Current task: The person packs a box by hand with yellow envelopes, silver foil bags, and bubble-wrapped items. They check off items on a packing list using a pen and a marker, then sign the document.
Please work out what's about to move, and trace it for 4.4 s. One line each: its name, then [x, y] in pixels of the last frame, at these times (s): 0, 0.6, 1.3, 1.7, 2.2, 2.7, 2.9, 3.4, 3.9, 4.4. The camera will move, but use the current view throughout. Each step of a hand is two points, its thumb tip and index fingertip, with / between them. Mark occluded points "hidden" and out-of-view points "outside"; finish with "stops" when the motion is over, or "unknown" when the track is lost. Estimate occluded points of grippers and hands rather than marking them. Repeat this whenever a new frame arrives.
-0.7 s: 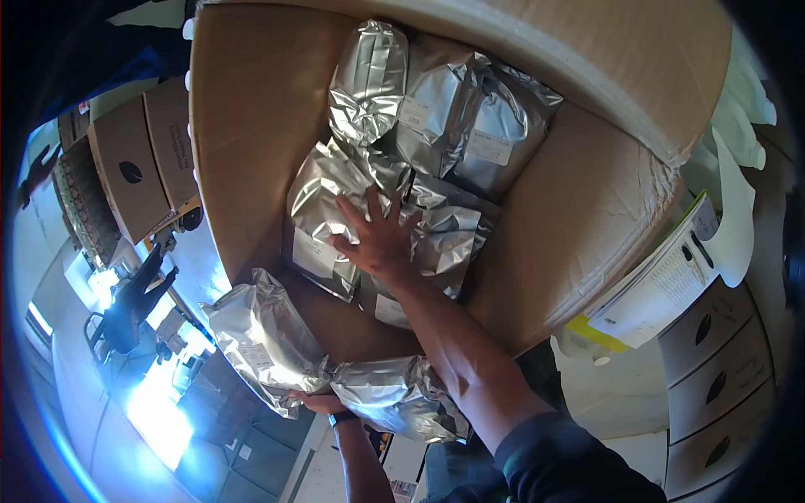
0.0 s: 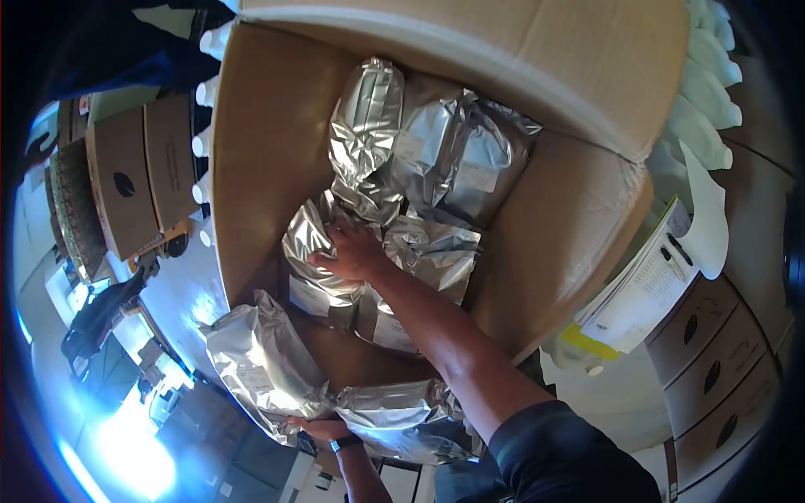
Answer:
black pen: [680, 249] [680, 249] [680, 249] [680, 249] [680, 249] [667, 256] [663, 272] [673, 300] [631, 359] [697, 322]
white marker with black cap: [673, 264] [673, 264] [673, 264] [673, 264] [673, 264] [667, 267] [669, 261] [669, 307] [633, 367] [696, 333]
left hand: [285, 419]/[287, 394] [285, 423]/[289, 403] [280, 393]/[286, 384] [276, 399]/[285, 386] [272, 398]/[276, 386] [273, 397]/[271, 400] [272, 408]/[270, 398] [266, 400]/[272, 388] unknown
right hand: [312, 261]/[330, 225] [358, 233]/[383, 226] [333, 335]/[337, 286] [405, 418]/[403, 408] [589, 394]/[599, 394] [672, 281]/[683, 269] [672, 284]/[681, 275] [669, 321]/[674, 313] [637, 358]/[646, 344] [687, 327]/[689, 312]

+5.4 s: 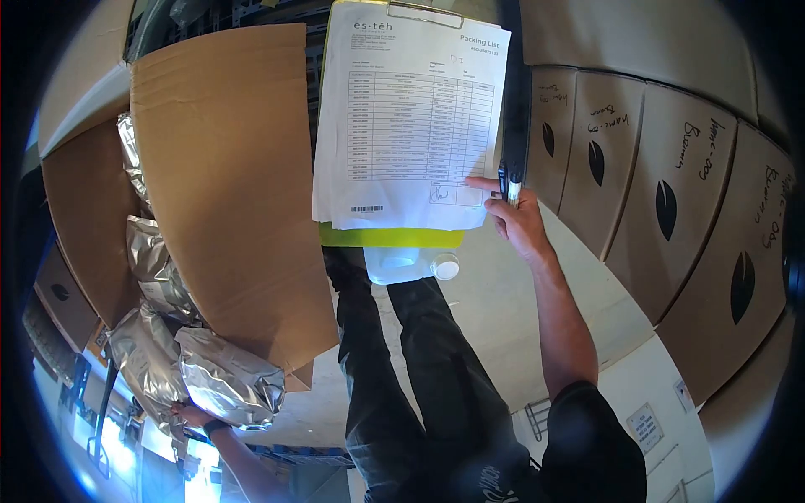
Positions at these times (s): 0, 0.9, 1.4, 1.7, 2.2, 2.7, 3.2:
black pen: [503, 185] [502, 208] [502, 207] [503, 206] [436, 165] [548, 136] [522, 130]
white marker with black cap: [514, 191] [511, 216] [511, 215] [510, 216] [440, 181] [445, 128] [445, 128]
right hand: [488, 207]/[471, 184] [481, 219]/[471, 203] [479, 221]/[470, 203] [481, 216]/[471, 201] [450, 195]/[451, 163] [541, 112]/[521, 112] [495, 100]/[504, 114]

